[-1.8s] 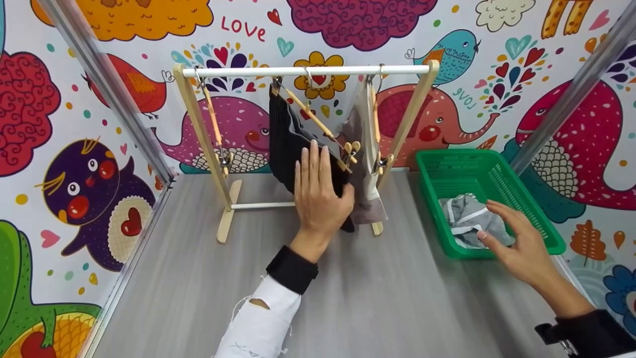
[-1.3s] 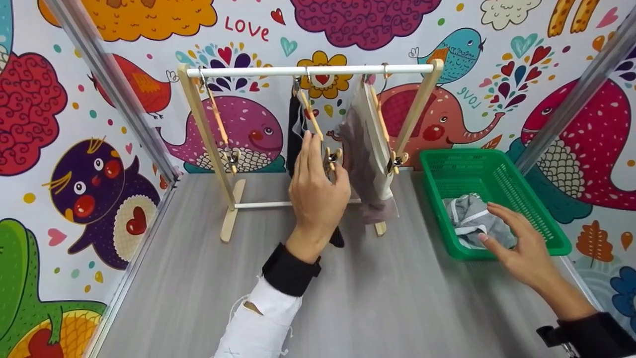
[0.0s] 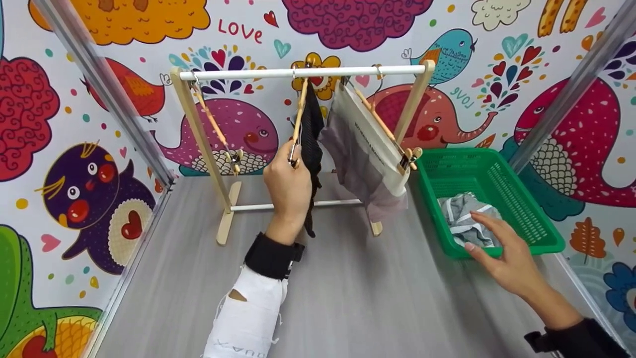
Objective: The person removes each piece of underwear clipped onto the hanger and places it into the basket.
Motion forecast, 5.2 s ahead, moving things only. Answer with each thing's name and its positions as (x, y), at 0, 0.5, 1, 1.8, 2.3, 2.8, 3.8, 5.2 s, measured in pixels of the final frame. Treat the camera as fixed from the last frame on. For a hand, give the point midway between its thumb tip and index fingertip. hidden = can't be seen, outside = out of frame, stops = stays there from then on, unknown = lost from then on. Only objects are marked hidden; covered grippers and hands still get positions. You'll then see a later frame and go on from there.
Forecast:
black striped underwear: (312, 149) (304, 149) (299, 165) (288, 199) (284, 215) (291, 227) (326, 251) (355, 274)
wooden clip hanger: (299, 117) (294, 115) (287, 124) (281, 158) (286, 175) (294, 184) (329, 214) (369, 239)
left hand: (297, 147) (289, 150) (276, 161) (259, 198) (256, 212) (257, 218) (283, 235) (321, 248)
right hand: (469, 235) (467, 237) (463, 238) (457, 240) (455, 240) (454, 238) (441, 228) (407, 247)

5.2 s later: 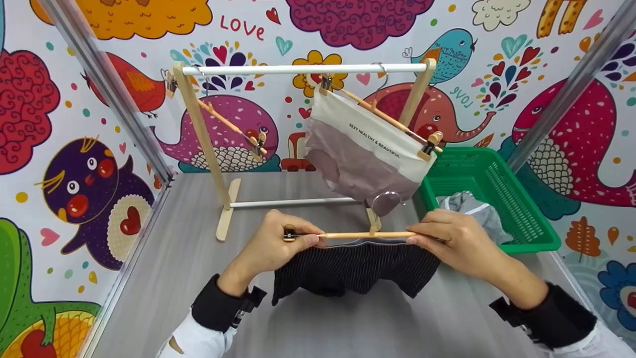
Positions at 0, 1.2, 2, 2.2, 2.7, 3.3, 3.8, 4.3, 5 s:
black striped underwear: (356, 270) (371, 264) (411, 290) (412, 293) (413, 294) (412, 292) (411, 292) stops
wooden clip hanger: (370, 235) (383, 227) (381, 226) (381, 227) (381, 228) (378, 229) (376, 229) (375, 227) (371, 229)
left hand: (322, 244) (314, 227) (313, 227) (314, 228) (325, 224) (336, 238) (333, 243) (326, 243) (321, 245)
right hand: (408, 243) (424, 238) (423, 237) (423, 237) (423, 237) (420, 238) (419, 236) (426, 225) (434, 227)

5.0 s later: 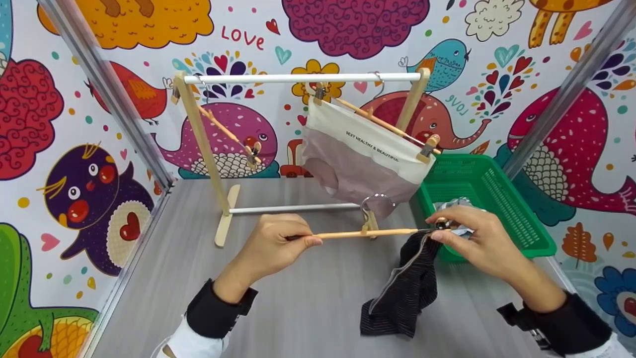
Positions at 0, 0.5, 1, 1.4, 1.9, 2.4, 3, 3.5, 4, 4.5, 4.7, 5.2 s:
wooden clip hanger: (367, 234) (366, 232) (365, 232) (364, 230) (351, 222) (336, 215) (319, 197) (313, 188) (305, 169) (290, 152) (284, 148) (285, 136)
left hand: (318, 249) (319, 248) (314, 249) (311, 249) (302, 247) (293, 246) (286, 239) (281, 234) (275, 219) (266, 203) (265, 194) (271, 173)
right hand: (430, 232) (430, 231) (431, 232) (432, 227) (435, 218) (427, 232) (414, 252) (406, 264) (403, 275) (399, 281) (397, 284) (397, 292)

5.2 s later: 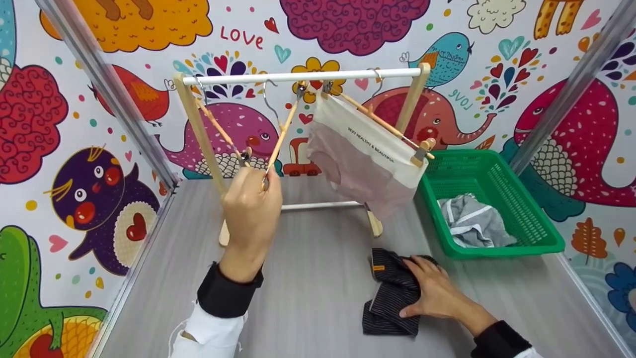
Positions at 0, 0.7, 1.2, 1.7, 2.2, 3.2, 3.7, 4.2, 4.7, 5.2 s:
black striped underwear: (395, 290) (393, 294) (392, 295) (395, 288) (399, 270) (425, 241) (451, 230) (476, 219) (492, 195) (502, 177)
wooden clip hanger: (282, 136) (286, 117) (287, 114) (289, 116) (293, 121) stops
left hand: (269, 173) (279, 147) (282, 139) (281, 143) (281, 148) (280, 168) (280, 177) (279, 187) (280, 201) (284, 212)
right hand: (401, 290) (402, 292) (402, 291) (406, 284) (411, 273) (437, 242) (464, 234) (491, 220) (510, 198) (516, 184)

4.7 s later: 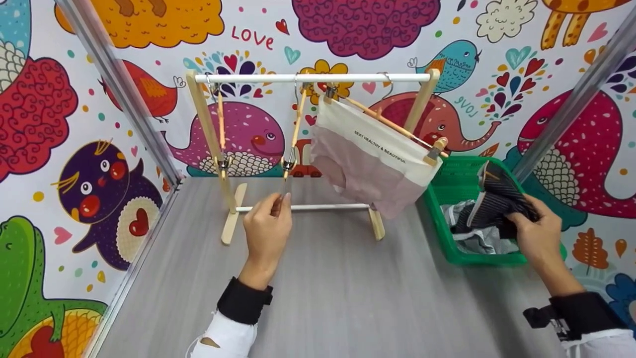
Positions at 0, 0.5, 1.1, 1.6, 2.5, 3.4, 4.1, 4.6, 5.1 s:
black striped underwear: (497, 202) (507, 184) (472, 207) stops
pink underwear with cream waistband: (372, 158) (372, 158) (372, 158) (372, 158) (372, 158) (372, 158) (362, 149) (351, 146) (335, 139)
wooden clip hanger: (381, 118) (381, 118) (381, 118) (381, 118) (381, 118) (381, 118) (379, 117) (363, 117) (350, 116)
left hand: (286, 200) (289, 212) (292, 225) (308, 219) (353, 201) (413, 164) (437, 146) (411, 147) (389, 164)
right hand: (514, 205) (519, 192) (525, 184) (529, 187) (522, 196) (498, 202) (500, 209) stops

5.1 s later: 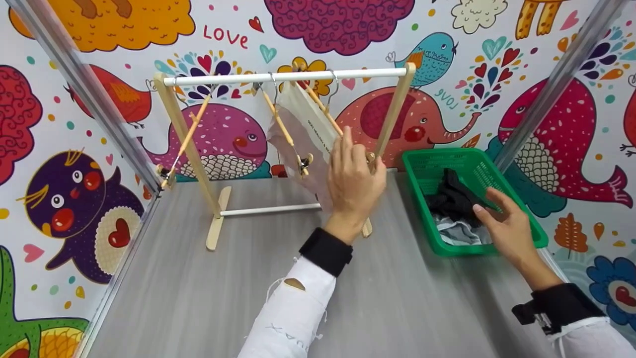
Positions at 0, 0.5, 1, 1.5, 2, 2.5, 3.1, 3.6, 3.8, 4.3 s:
pink underwear with cream waistband: (310, 139) (303, 122) (289, 126) (293, 131) (307, 183) (310, 207) (318, 229) (326, 244) (330, 248) (335, 272)
wooden clip hanger: (328, 114) (313, 117) (302, 116) (298, 120) (300, 141) (311, 155) (325, 176) (336, 190) (344, 198) (358, 218)
left hand: (370, 161) (323, 149) (308, 148) (299, 154) (296, 176) (291, 194) (289, 212) (290, 220) (295, 227) (307, 240)
right hand: (481, 201) (482, 202) (481, 202) (483, 200) (478, 200) (472, 197) (461, 201) (448, 201) (443, 200) (421, 205)

